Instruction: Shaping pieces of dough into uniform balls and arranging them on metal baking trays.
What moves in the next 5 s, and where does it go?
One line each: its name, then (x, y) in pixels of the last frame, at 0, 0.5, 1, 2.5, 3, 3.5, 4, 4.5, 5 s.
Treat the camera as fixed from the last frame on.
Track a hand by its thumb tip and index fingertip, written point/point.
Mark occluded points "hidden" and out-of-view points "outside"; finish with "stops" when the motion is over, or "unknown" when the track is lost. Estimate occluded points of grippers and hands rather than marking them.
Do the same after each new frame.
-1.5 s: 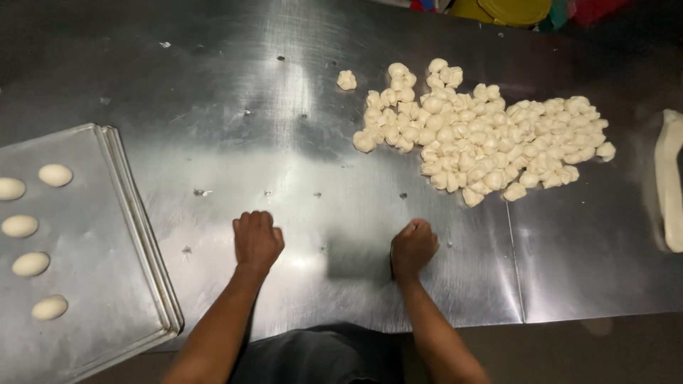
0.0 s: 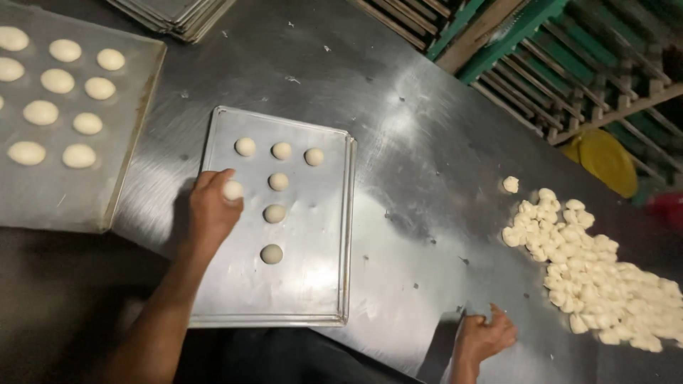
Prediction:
pale dough ball: (232, 190) (270, 177) (243, 172) (237, 167) (234, 167) (221, 164) stops
pale dough ball: hidden (505, 327) (356, 205) (307, 174) (301, 175) (333, 201) stops
pale dough ball: hidden hidden hidden hidden hidden hidden (465, 222) (435, 333) (422, 342)
pale dough ball: hidden hidden hidden hidden hidden hidden hidden (454, 327) (464, 369)
left hand: (236, 195)/(232, 171) (272, 188)/(269, 171) (251, 181)/(248, 159) (242, 178)/(241, 158) (240, 180)/(237, 159) (263, 222)/(257, 217) (382, 281)/(380, 271) (447, 326)/(435, 311) (431, 329)/(423, 331)
right hand: (475, 312)/(486, 304) (504, 346)/(534, 348) (354, 206)/(364, 194) (301, 179)/(310, 169) (288, 182)/(307, 167) (461, 253)/(469, 239) (467, 221)/(472, 217) (455, 330)/(453, 321) (469, 374)/(468, 360)

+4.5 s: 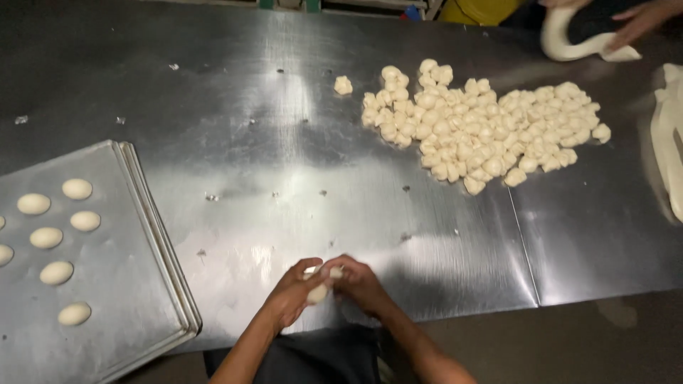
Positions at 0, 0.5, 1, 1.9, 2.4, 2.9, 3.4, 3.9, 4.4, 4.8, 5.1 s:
pale dough ball: (317, 291) (305, 307) (293, 317) hidden hidden hidden hidden hidden hidden hidden hidden
pale dough ball: (335, 274) (362, 308) (327, 340) (411, 231) hidden hidden hidden hidden hidden hidden hidden
left hand: (329, 278)/(323, 265) (305, 292)/(304, 296) (311, 328)/(309, 323) (335, 236)/(325, 234) (285, 269)/(282, 266) (313, 283)/(313, 277) (314, 222)/(310, 217) (273, 270)/(271, 267) (316, 281)/(316, 270) (302, 232)/(300, 226) (322, 281)/(318, 269)
right hand: (328, 280)/(326, 271) (366, 313)/(363, 298) (310, 332)/(307, 327) (404, 231)/(414, 228) (421, 271)/(429, 260) (380, 271)/(380, 259) (421, 221)/(430, 216) (426, 262)/(429, 254) (401, 265)/(402, 257) (436, 236)/(444, 232) (416, 271)/(421, 264)

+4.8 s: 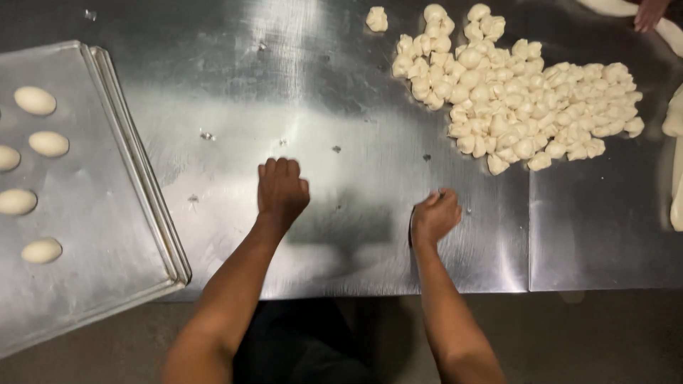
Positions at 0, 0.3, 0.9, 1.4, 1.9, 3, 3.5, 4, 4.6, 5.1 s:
pale dough ball: (49, 144) (49, 144) (49, 144) (49, 144) (49, 144) (28, 191) (21, 191) stops
pale dough ball: hidden hidden hidden hidden (265, 252) outside outside outside outside outside
pale dough ball: hidden hidden (448, 181) (441, 218) (447, 232) (40, 245) (31, 230) (15, 227) (39, 238) (39, 238)
left hand: (297, 181)/(295, 175) (316, 235)/(313, 222) (345, 187)/(342, 181) (308, 211)/(305, 202) (273, 264)/(271, 253) outside outside outside (45, 300)/(24, 299) (176, 285)/(166, 271)
right hand: (434, 195)/(442, 192) (412, 229)/(417, 223) (445, 184)/(453, 182) (442, 221)/(447, 215) (426, 229)/(440, 218) (3, 211)/(6, 187) (1, 251)/(13, 224) outside/(16, 218) (327, 150)/(326, 133) (342, 96)/(348, 82)

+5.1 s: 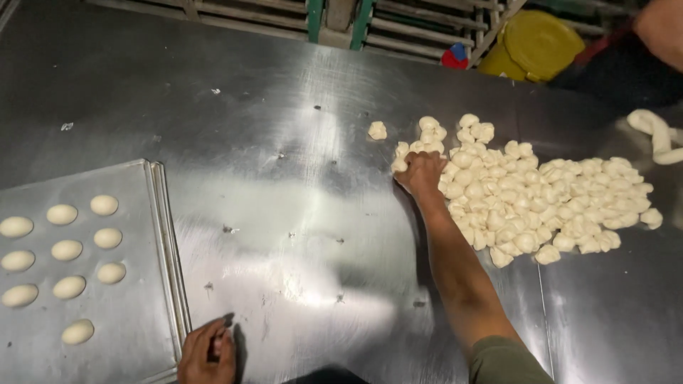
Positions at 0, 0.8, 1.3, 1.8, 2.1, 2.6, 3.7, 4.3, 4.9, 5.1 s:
pale dough ball: hidden hidden (324, 383) (270, 324) (294, 367) hidden hidden hidden hidden hidden
left hand: (226, 338)/(220, 323) (305, 358)/(298, 346) (321, 353)/(326, 357) (292, 321)/(280, 323) (307, 369)/(294, 357) (380, 319)/(373, 308) (345, 339)/(344, 351) (300, 325)/(290, 320) (339, 277)/(333, 271) (294, 334)/(296, 325)
right hand: (396, 178)/(403, 165) outside outside/(333, 368) outside outside (413, 305)/(420, 298) (348, 367)/(347, 362) (401, 382)/outside (407, 297)/(411, 289) (386, 361)/(386, 343)

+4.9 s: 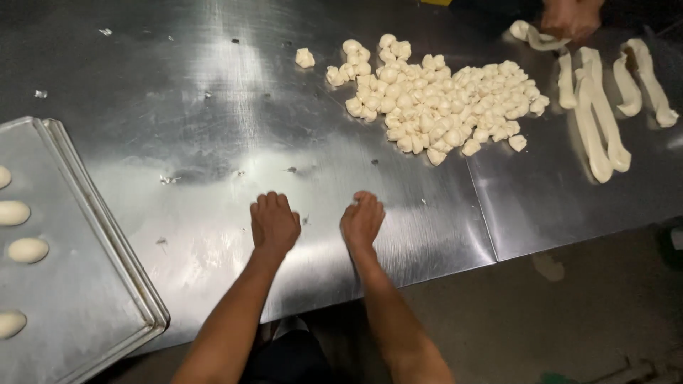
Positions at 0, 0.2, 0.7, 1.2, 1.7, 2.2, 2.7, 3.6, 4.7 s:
pale dough ball: outside outside outside outside outside outside outside outside (17, 295)
pale dough ball: (28, 250) (28, 250) (28, 250) (28, 250) (28, 250) (28, 250) (28, 250) (28, 250) (89, 243)
pale dough ball: hidden hidden hidden hidden hidden hidden hidden (210, 276) (83, 338)
pale dough ball: hidden hidden hidden hidden hidden hidden hidden (374, 222) (114, 290)
left hand: (290, 208)/(282, 206) (262, 275)/(261, 267) (271, 203)/(265, 198) (235, 259)/(232, 253) (281, 217)/(277, 206) (260, 214)/(256, 216) (255, 279)/(252, 268) (203, 308)/(189, 283) outside
right hand: (354, 207)/(355, 199) (350, 267)/(347, 252) (370, 184)/(375, 183) (383, 237)/(383, 226) (361, 214)/(360, 208) (365, 184)/(366, 183) (381, 241)/(380, 236) (374, 215)/(371, 208) (69, 260)/(79, 231)

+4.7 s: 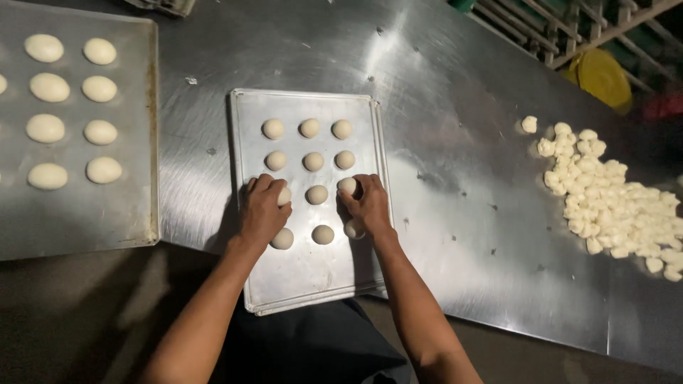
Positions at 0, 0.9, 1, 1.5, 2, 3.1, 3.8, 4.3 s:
left hand: (289, 205)/(287, 185) (306, 262)/(288, 232) (283, 254)/(262, 239) (246, 289)/(238, 289) (247, 293)/(236, 295) stops
right hand: (341, 193)/(354, 177) (373, 232)/(384, 216) (376, 201)/(388, 188) (331, 98)/(354, 92) (298, 100)/(334, 87) (226, 133)/(256, 98) (321, 131)/(346, 104) (326, 160)/(357, 136)

